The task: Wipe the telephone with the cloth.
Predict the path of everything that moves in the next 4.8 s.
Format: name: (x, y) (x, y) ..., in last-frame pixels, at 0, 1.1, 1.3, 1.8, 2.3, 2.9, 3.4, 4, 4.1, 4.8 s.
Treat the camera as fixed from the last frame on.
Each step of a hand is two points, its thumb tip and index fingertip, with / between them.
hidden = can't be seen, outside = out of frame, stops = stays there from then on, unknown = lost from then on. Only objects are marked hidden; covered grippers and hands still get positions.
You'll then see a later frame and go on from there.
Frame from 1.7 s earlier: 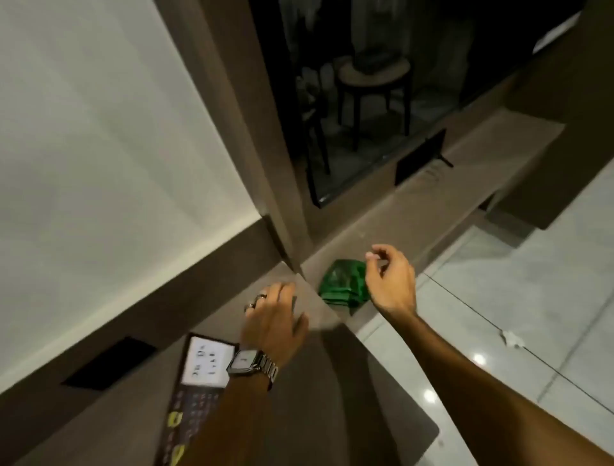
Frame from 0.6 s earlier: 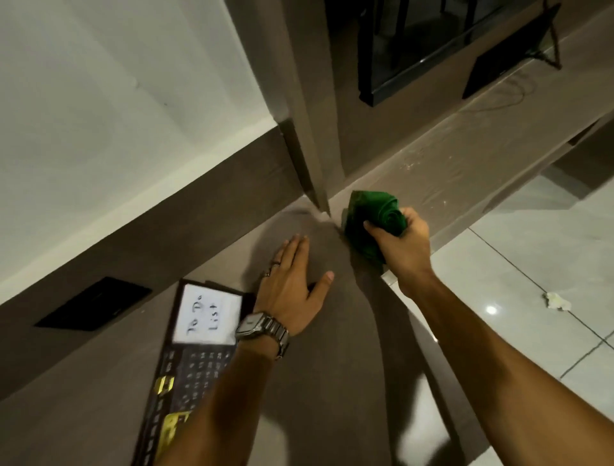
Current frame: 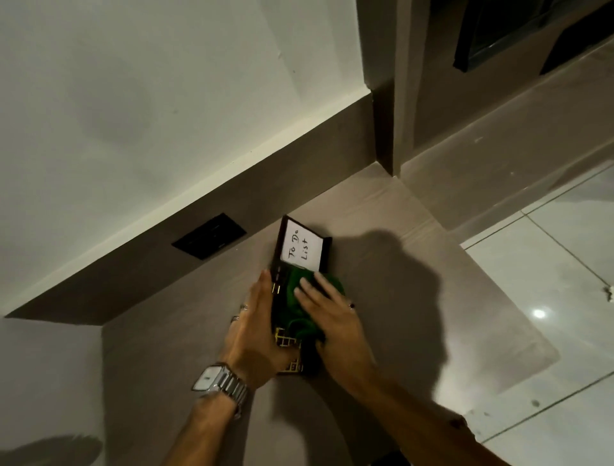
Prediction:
green cloth: (309, 300) (305, 288) (293, 291) (295, 291) (316, 294) (333, 288) (338, 303) (340, 257) (354, 221) (339, 281)
right hand: (317, 331)/(298, 287) (318, 311)/(297, 279) (307, 316)/(283, 281) (313, 308)/(289, 274) (327, 311)/(308, 282) (328, 299)/(318, 282) (342, 311)/(320, 305) (351, 254)/(338, 231) (355, 228)/(357, 209) (341, 284)/(338, 267)

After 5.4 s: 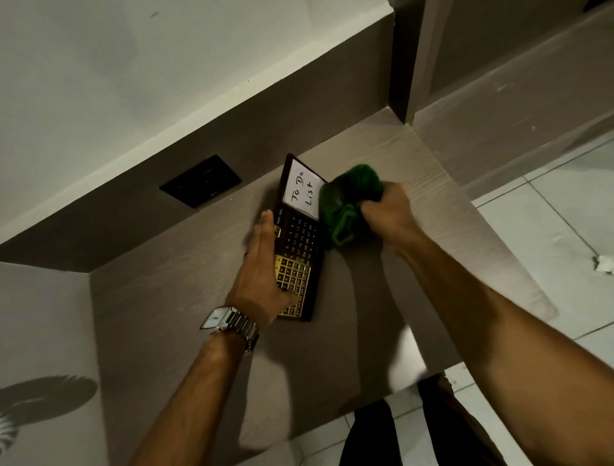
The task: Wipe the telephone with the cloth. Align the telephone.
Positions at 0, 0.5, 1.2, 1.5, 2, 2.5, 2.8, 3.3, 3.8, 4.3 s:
green cloth: (349, 204) (331, 276) (315, 255) (315, 233) (317, 259) (360, 225) (482, 157) (459, 148) (462, 142) (462, 149)
dark desk calendar with To Do List note: (297, 239) (300, 238) (301, 240) (303, 232) (301, 244) (301, 240) (321, 215) (321, 215) (321, 215) (300, 233)
left hand: (302, 295)/(267, 208) (305, 294)/(268, 208) (307, 291)/(269, 209) (306, 289)/(270, 203) (307, 294)/(272, 212) (311, 286)/(271, 204) (413, 198)/(376, 135) (456, 180)/(406, 142) (452, 183)/(405, 147) (277, 265)/(254, 243)
right hand: (363, 206)/(362, 196) (341, 264)/(348, 258) (327, 248)/(313, 229) (329, 227)/(319, 207) (328, 247)/(321, 234) (372, 216)/(371, 203) (494, 161)/(501, 138) (442, 175)/(445, 136) (449, 128)/(442, 133) (316, 157)/(302, 150)

